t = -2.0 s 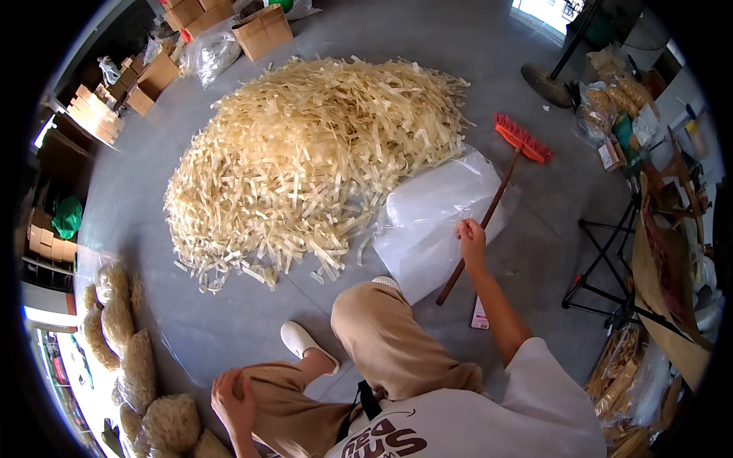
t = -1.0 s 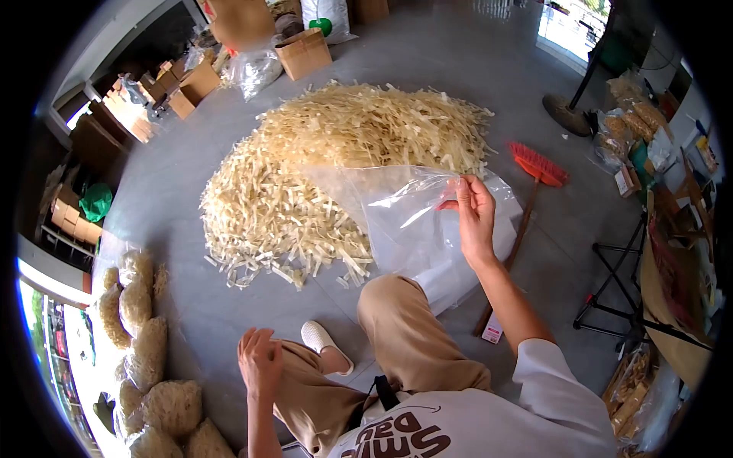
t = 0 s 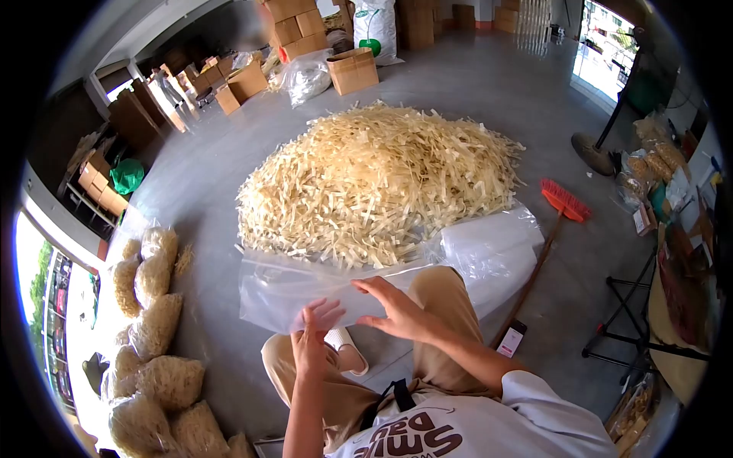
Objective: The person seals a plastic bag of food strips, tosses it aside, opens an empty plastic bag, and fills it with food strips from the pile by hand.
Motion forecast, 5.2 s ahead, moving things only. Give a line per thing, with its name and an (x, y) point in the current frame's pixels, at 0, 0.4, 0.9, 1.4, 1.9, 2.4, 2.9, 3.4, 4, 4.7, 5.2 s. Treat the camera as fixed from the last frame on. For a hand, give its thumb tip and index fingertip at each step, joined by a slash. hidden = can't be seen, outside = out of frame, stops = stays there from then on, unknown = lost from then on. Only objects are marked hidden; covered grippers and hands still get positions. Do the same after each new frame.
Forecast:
clear plastic bag: (332, 293) (314, 308) (325, 323) (331, 329) (327, 327) (323, 347) (380, 306) (354, 318) (339, 316) (359, 304) (376, 307)
left hand: (306, 309)/(326, 302) (287, 321)/(295, 317) (346, 337)/(357, 338) (352, 345)/(363, 342) (356, 346)/(364, 342) (356, 344)/(363, 344) (341, 348)/(344, 342) (345, 334)/(340, 316) (315, 319)/(319, 311) (319, 321)/(311, 304) (307, 320)/(315, 321)
right hand: (360, 322)/(355, 282) (364, 324)/(362, 318) (355, 340)/(355, 334) (361, 352)/(368, 350) (361, 344)/(367, 348) (367, 335)/(375, 335) (465, 253)/(468, 255) (419, 286)/(425, 285) (401, 327)/(399, 321) (447, 269)/(442, 250) (446, 260)/(448, 261)

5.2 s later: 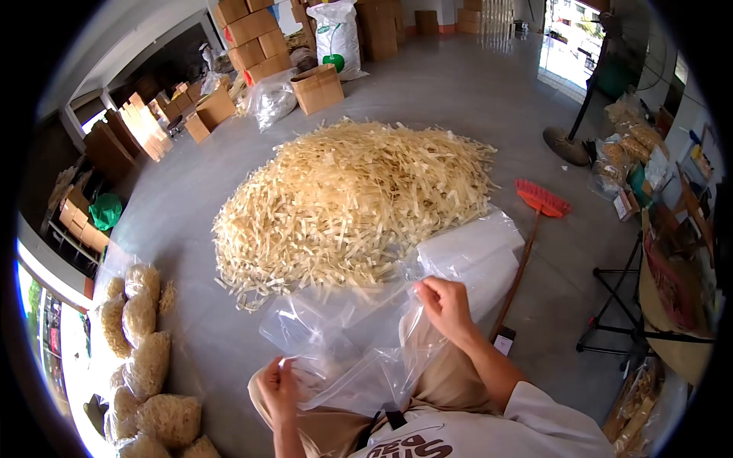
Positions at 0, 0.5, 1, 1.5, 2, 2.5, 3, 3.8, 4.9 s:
clear plastic bag: (349, 343) (340, 339) (332, 327) (321, 331) (318, 349) (323, 333) (329, 315) (328, 272) (334, 264)
stack of clear plastic bags: (472, 258) (472, 258) (472, 258) (472, 258) (472, 258) (472, 258) (472, 258) (472, 258) (456, 256)
left hand: (284, 361)/(293, 360) (263, 368)/(269, 373) (265, 349)/(264, 362) (267, 334)/(266, 324) (267, 340)/(267, 342) (272, 313)/(275, 319) (316, 313)/(313, 318) (305, 275)/(304, 280) (313, 266)/(312, 271)
right hand: (416, 289)/(419, 289) (492, 302)/(491, 299) (478, 345)/(479, 344) (460, 370)/(462, 369) (453, 362)/(455, 360) (491, 302)/(488, 301) (384, 264)/(388, 250) (374, 247)/(365, 242) (407, 250)/(407, 249)

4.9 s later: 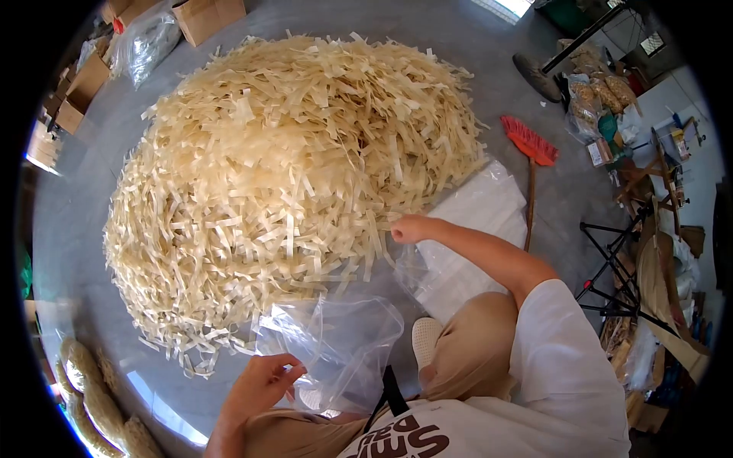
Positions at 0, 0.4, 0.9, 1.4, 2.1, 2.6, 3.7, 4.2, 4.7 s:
clear plastic bag: (332, 349) (338, 341) (353, 319) (340, 316) (356, 289) (348, 291) (331, 321) (347, 317) (345, 313)
handful of pale yellow food strips: hidden hidden hidden hidden hidden (434, 144) (330, 268) (362, 312) (356, 305)
left hand: (302, 373)/(300, 374) (305, 364)/(303, 367) (305, 332)/(313, 339) (278, 308)/(289, 312) (299, 304)/(304, 307) (300, 320)/(304, 322) (295, 295)/(292, 277) (296, 311)/(295, 291) (293, 314)/(295, 294)
right hand: (398, 241)/(395, 236) (422, 251)/(423, 250) (407, 243)/(399, 215) (389, 277)/(387, 280) (464, 160)/(493, 153) (419, 147)/(441, 134) (327, 300)/(318, 288) (340, 312)/(325, 301) (400, 243)/(407, 197)

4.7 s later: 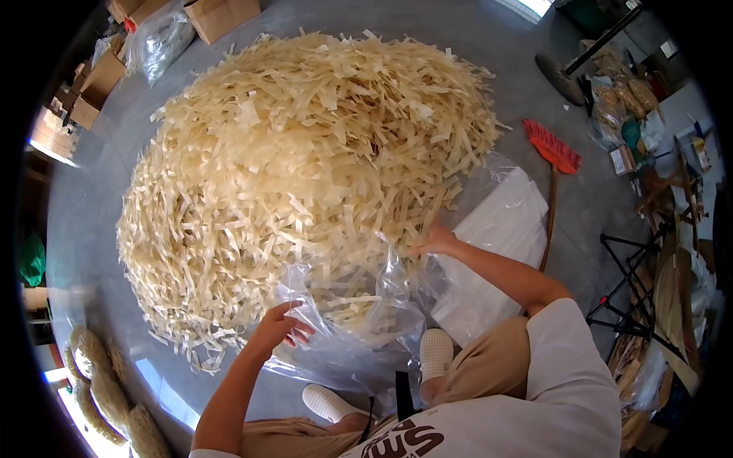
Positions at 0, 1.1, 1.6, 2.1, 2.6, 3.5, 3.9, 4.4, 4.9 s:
handful of pale yellow food strips: hidden hidden (407, 171) (396, 174) (383, 191) (343, 300) (345, 307) hidden hidden
left hand: (296, 323)/(300, 302) (293, 309)/(293, 314) (292, 303)/(288, 299) (294, 298)/(287, 288) (293, 298)/(293, 297) (274, 330)/(277, 337) (278, 329)/(279, 339) (287, 311)/(269, 298) (279, 169)/(257, 112)
right hand: (412, 252)/(421, 204) (357, 233)/(365, 195) (404, 152)/(408, 157) (388, 161)/(388, 161) (376, 189)/(379, 177) (374, 329)/(393, 312) (388, 312)/(396, 311) (378, 227)/(375, 189) (301, 159)/(313, 98)

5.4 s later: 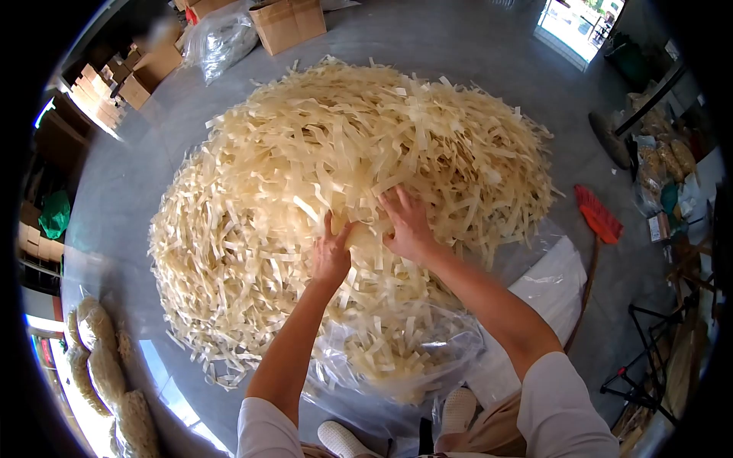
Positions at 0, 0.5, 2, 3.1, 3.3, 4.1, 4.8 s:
clear plastic bag: (395, 364) (395, 364) (390, 380) (393, 386) (393, 386) (393, 386) (383, 398)
large bunch of pale yellow food strips: (361, 200) (354, 255) (383, 354) hidden hidden hidden hidden
bunch of pale yellow food strips: hidden hidden hidden (389, 265) (402, 262) (383, 327) (369, 355)
left hand: (341, 251)/(353, 220) (327, 306)/(342, 280) (138, 346)/(138, 346) (392, 299)/(367, 264) (403, 301)/(384, 256) (347, 370)/(319, 326) (330, 381)/(327, 383)
right hand: (388, 240)/(384, 193) (405, 282)/(375, 263) (429, 344)/(426, 341) (399, 266)/(397, 253) (411, 264)/(405, 250) (403, 340)/(394, 327) (396, 364)/(389, 360)

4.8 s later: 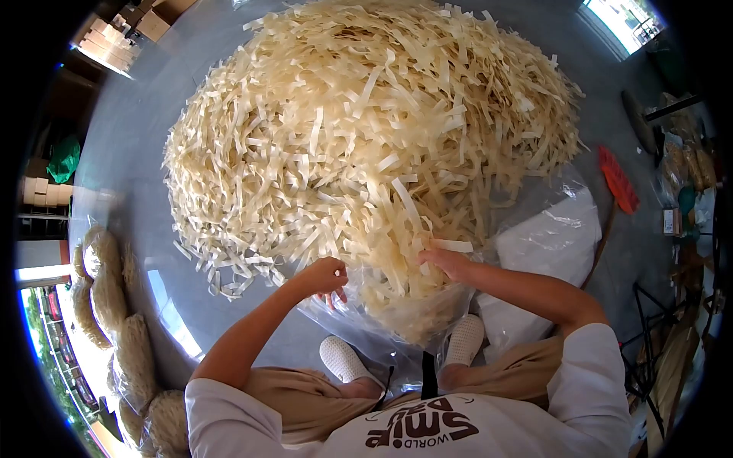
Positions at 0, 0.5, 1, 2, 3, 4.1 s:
bunch of pale yellow food strips: (392, 252) (396, 291) hidden hidden hidden hidden
left hand: (345, 281)/(341, 284) (331, 297)/(329, 300) (329, 298)/(324, 301) (310, 209)/(315, 201) (331, 217)/(332, 214) (335, 201)/(337, 196)
right hand: (417, 266)/(410, 263) (423, 348)/(421, 344) (429, 266)/(425, 263) (454, 221)/(474, 191) (453, 233)/(477, 189) (455, 232)/(478, 187)

